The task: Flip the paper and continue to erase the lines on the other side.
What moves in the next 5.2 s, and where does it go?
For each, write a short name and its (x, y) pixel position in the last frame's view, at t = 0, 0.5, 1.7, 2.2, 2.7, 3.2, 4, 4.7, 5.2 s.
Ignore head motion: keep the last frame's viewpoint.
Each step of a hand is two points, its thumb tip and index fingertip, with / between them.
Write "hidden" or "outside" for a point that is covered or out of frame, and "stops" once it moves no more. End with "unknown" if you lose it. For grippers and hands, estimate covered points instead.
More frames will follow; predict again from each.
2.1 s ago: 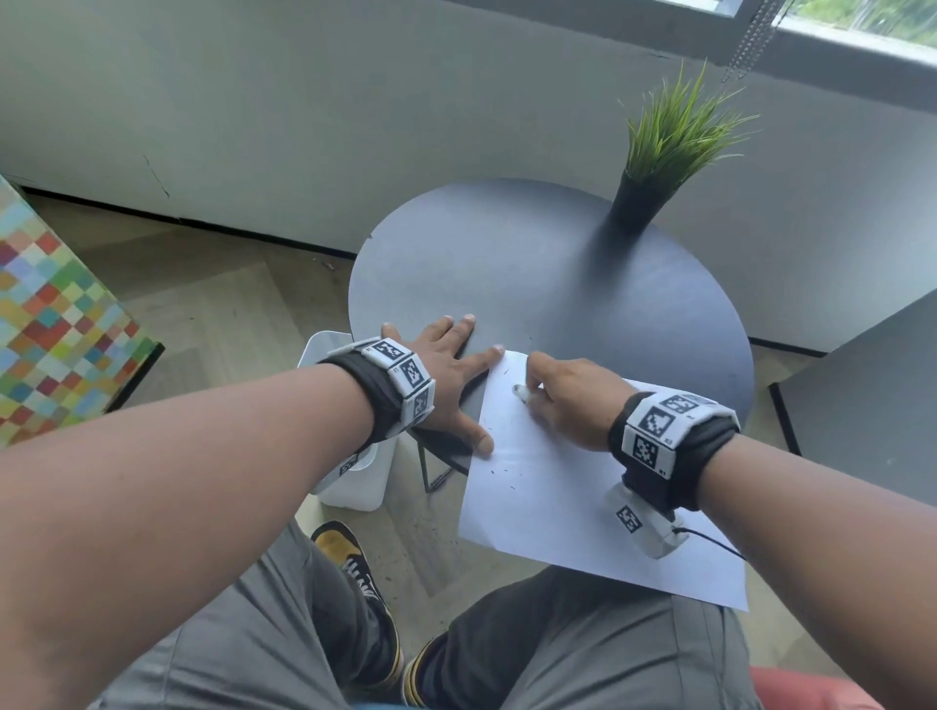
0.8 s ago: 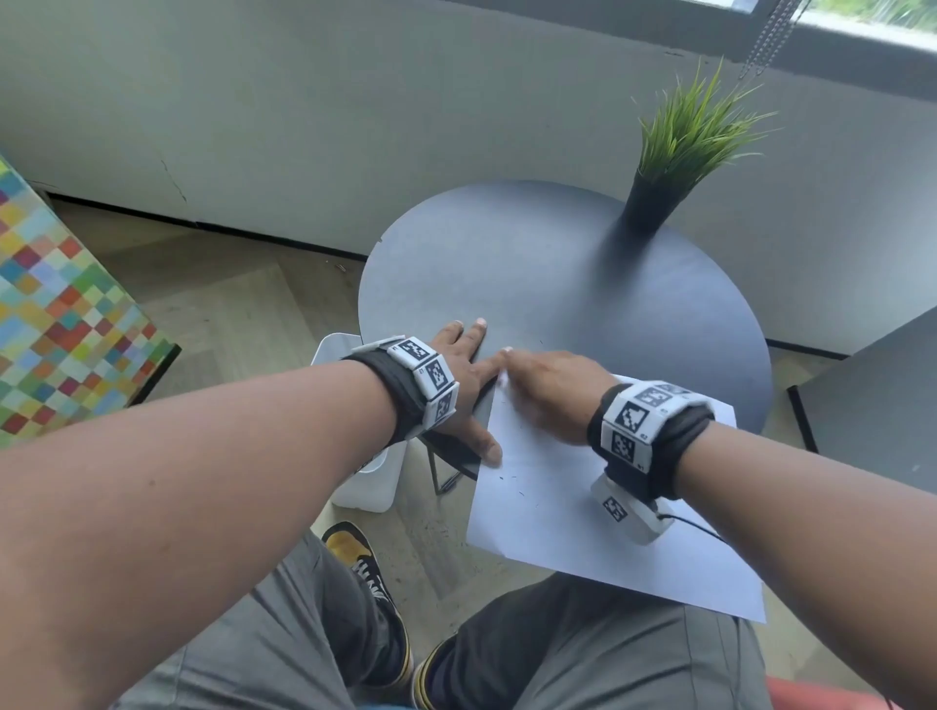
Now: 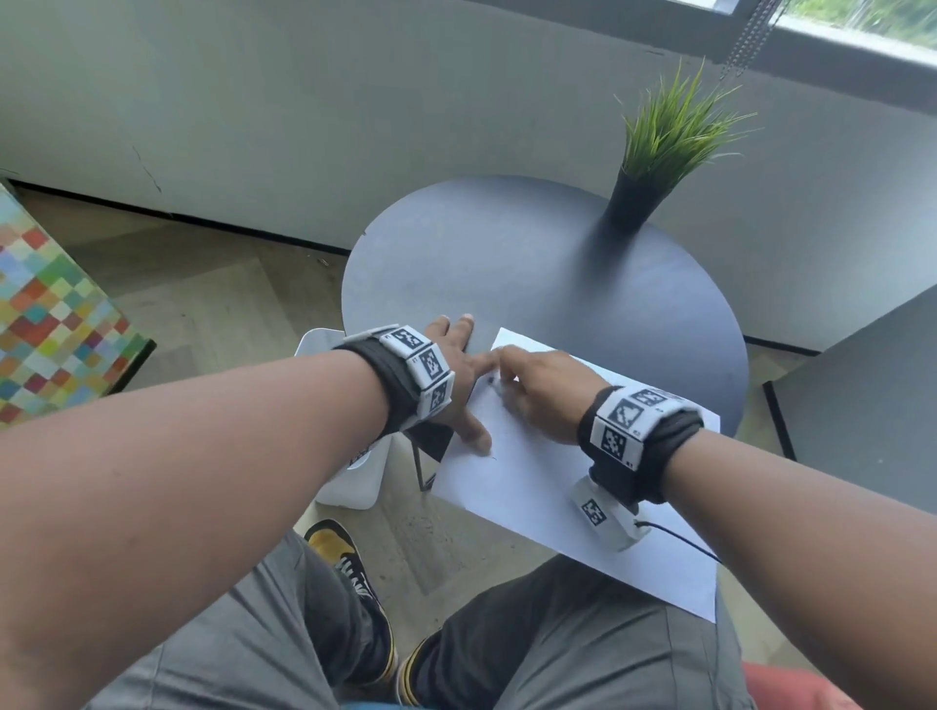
white sheet of paper: (574, 471) (573, 471) (570, 470) (569, 471) (569, 470) (556, 467) (548, 451) (546, 458) (545, 471)
small white eraser: (499, 381) (504, 394) (501, 380) (514, 392) (526, 388) (526, 377) (551, 384) (536, 399) (645, 372)
left hand: (488, 449)/(501, 351) (482, 447)/(501, 341) (490, 457)/(499, 336) (492, 459)/(500, 333) (497, 459)/(507, 344) (487, 451)/(507, 337) (481, 431)/(510, 347) (476, 456)/(505, 348) (446, 433)/(423, 415)
right hand: (501, 382)/(506, 374) (508, 392)/(519, 388) (504, 383)/(508, 371) (521, 393)/(538, 393) (524, 383)/(544, 388) (528, 378)/(541, 375) (549, 379)/(569, 385) (536, 397)/(557, 399) (647, 368)/(658, 360)

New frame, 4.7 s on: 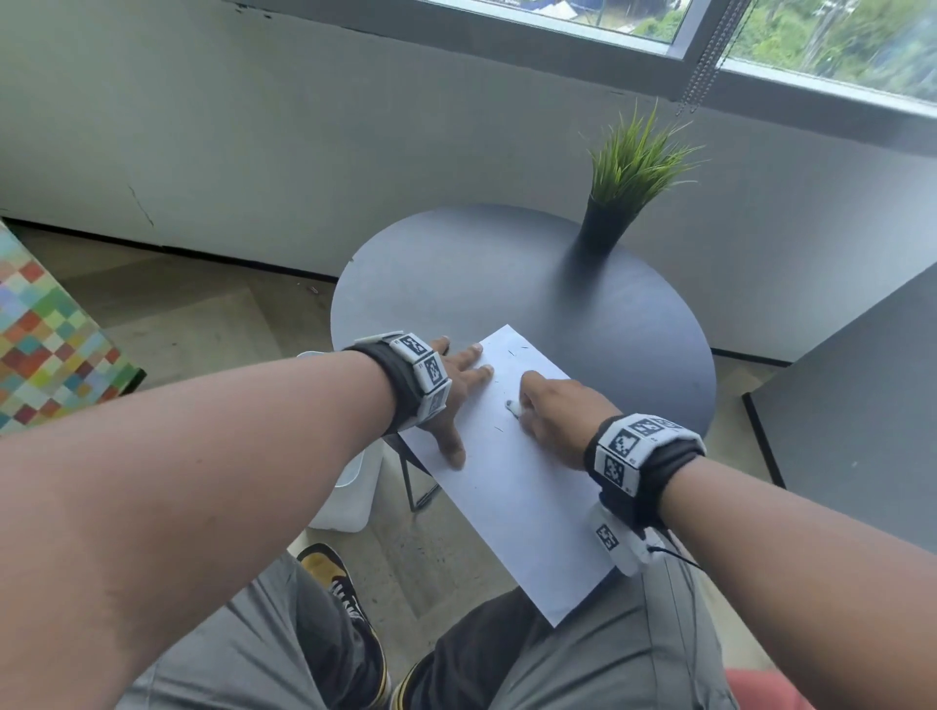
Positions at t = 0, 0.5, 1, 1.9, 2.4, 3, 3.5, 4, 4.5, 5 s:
white sheet of paper: (524, 461) (520, 469) (520, 469) (484, 441) (568, 200) (519, 286) (497, 396) (494, 397) (486, 403) (485, 403)
small white eraser: (514, 407) (616, 380) (625, 384) (625, 384) (625, 384) (625, 384) (622, 372) (571, 333) (487, 389) (481, 389)
left hand: (461, 465)/(486, 363) (432, 442)/(409, 426) (406, 457)/(383, 466) (401, 420)/(402, 414) (455, 196)/(470, 188) (432, 284)/(440, 272) (432, 365)/(418, 335) (470, 408)/(465, 327) (474, 453)/(483, 350) (473, 450)/(478, 342)
right hand: (516, 407)/(536, 408) (620, 377)/(630, 370) (614, 431)/(606, 406) (610, 439)/(602, 428) (645, 253)/(660, 252) (608, 315)/(616, 330) (598, 378)/(606, 380) (563, 332)/(571, 332) (493, 392)/(495, 390) (485, 385)/(490, 379)

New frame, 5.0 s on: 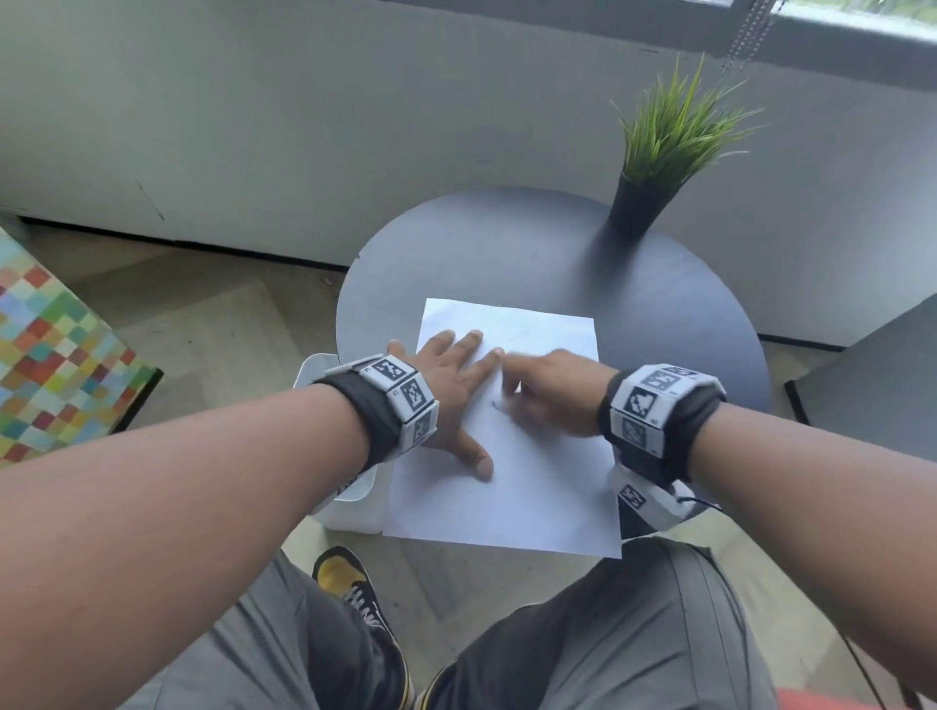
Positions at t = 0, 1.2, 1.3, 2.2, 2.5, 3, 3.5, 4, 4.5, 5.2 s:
small white eraser: (501, 405) (510, 442) (530, 404) (520, 418) (517, 456) (503, 448) (552, 400) (551, 503) (546, 463) (550, 408)
left hand: (493, 474)/(496, 348) (508, 471)/(517, 364) (512, 473)/(516, 366) (514, 474)/(528, 365) (512, 475)/(527, 364) (511, 492)/(519, 375) (513, 500)/(521, 372) (538, 513)/(544, 381) (535, 518)/(540, 384) (533, 493)/(519, 400)
right hand: (505, 399)/(510, 391) (521, 435)/(529, 432) (530, 400)/(544, 396) (526, 412)/(535, 406) (522, 447)/(534, 441) (504, 443)/(514, 432) (549, 398)/(566, 397) (559, 486)/(561, 478) (547, 456)/(555, 442) (549, 404)/(569, 396)

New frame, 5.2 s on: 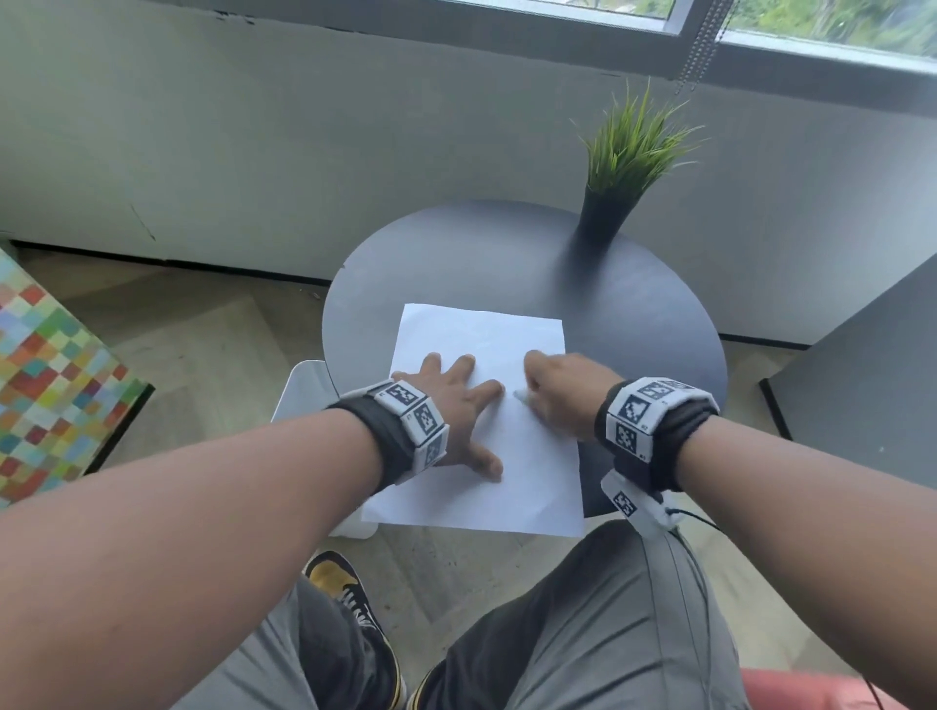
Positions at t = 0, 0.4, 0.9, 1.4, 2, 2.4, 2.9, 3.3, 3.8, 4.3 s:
white sheet of paper: (477, 413) (477, 414) (475, 415) (474, 418) (514, 457) (514, 463) stops
small white eraser: (521, 395) (493, 412) (506, 390) (510, 391) (514, 392) (474, 351) (449, 378) (457, 411) (477, 391) (470, 450)
left hand: (508, 474)/(495, 392) (505, 478)/(495, 364) (508, 474)/(494, 361) (508, 475)/(489, 360) (477, 433)/(453, 371) (477, 441)/(452, 350) (476, 446)/(463, 356) (474, 459)/(461, 345) stops
right hand: (522, 394)/(541, 386) (500, 412)/(505, 404) (517, 391)/(526, 386) (502, 402)/(506, 388) (530, 388)/(533, 385) (485, 353)/(495, 350) (467, 383)/(475, 380) (479, 413)/(483, 410) (488, 393)/(504, 390) (480, 437)/(492, 432)

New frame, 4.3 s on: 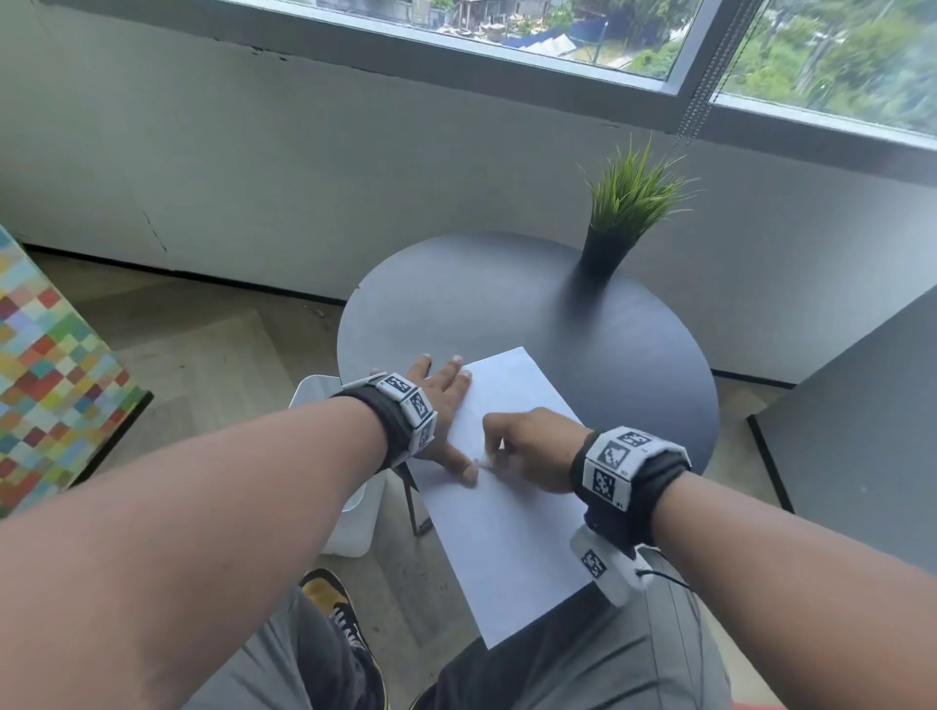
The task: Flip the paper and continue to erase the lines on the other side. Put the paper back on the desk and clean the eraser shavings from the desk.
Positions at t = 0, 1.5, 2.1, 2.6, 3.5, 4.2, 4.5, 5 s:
white sheet of paper: (515, 486) (483, 461) (493, 397) (526, 321) (532, 283) (511, 289) (505, 271) (509, 277)
small white eraser: (488, 464) (642, 435) (642, 435) (642, 435) hidden (598, 322) (566, 290) (567, 298)
left hand: (481, 480)/(464, 370) (381, 417)/(339, 429) (421, 366)/(423, 376) (441, 340)/(451, 342) (464, 364)/(496, 327) (471, 339)/(478, 314) (477, 317)/(477, 296) (452, 386)/(431, 331)
right hand: (486, 456)/(498, 452) (574, 465)/(573, 438) (583, 394)/(601, 360) (601, 341)/(598, 350) (576, 310)/(581, 321) (596, 330)/(587, 321) (563, 295)/(562, 294) (515, 422)/(503, 375)

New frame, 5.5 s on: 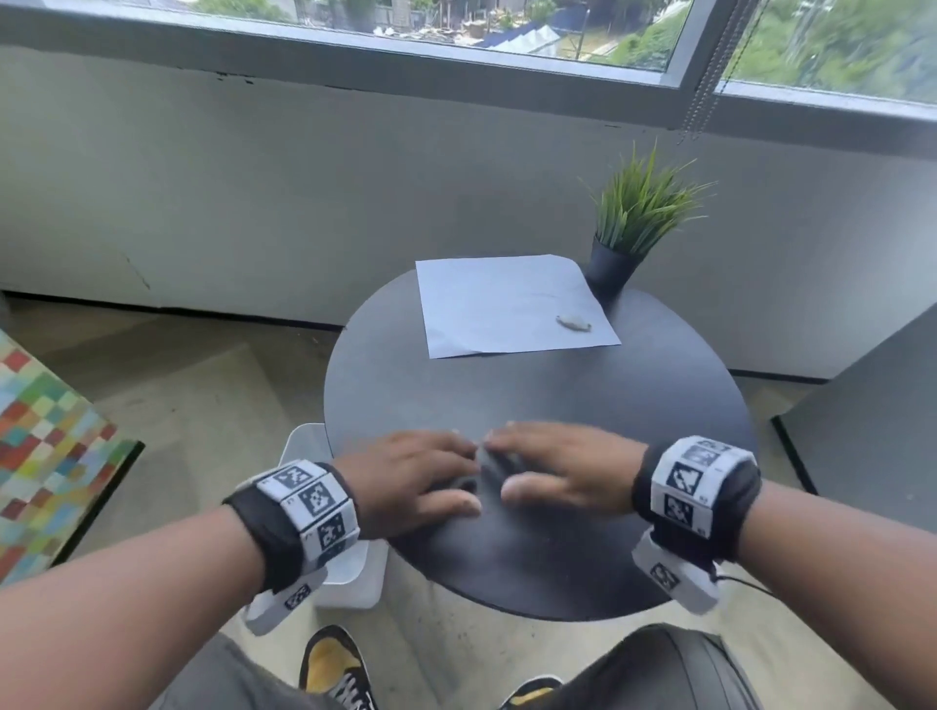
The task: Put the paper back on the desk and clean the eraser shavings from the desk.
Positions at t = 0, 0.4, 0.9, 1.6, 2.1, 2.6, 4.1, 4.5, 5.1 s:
white plastic waste bin: (334, 534) (334, 534) (334, 534) (334, 534) (334, 534) (334, 534) (334, 534) (334, 534) (315, 545)
left hand: (482, 508)/(483, 462) (512, 487)/(501, 466) (518, 488)/(491, 427) (513, 559)/(491, 470) (526, 488)/(505, 424) (559, 434)/(545, 405) (397, 479)/(404, 457) (281, 499)/(250, 491) (273, 526)/(271, 534)
right hand: (501, 487)/(486, 440) (530, 489)/(507, 436) (583, 477)/(582, 417) (495, 576)/(492, 499) (626, 466)/(644, 414) (689, 451)/(712, 412) (514, 568)/(546, 479) (417, 623)/(476, 525) (465, 536)/(519, 478)

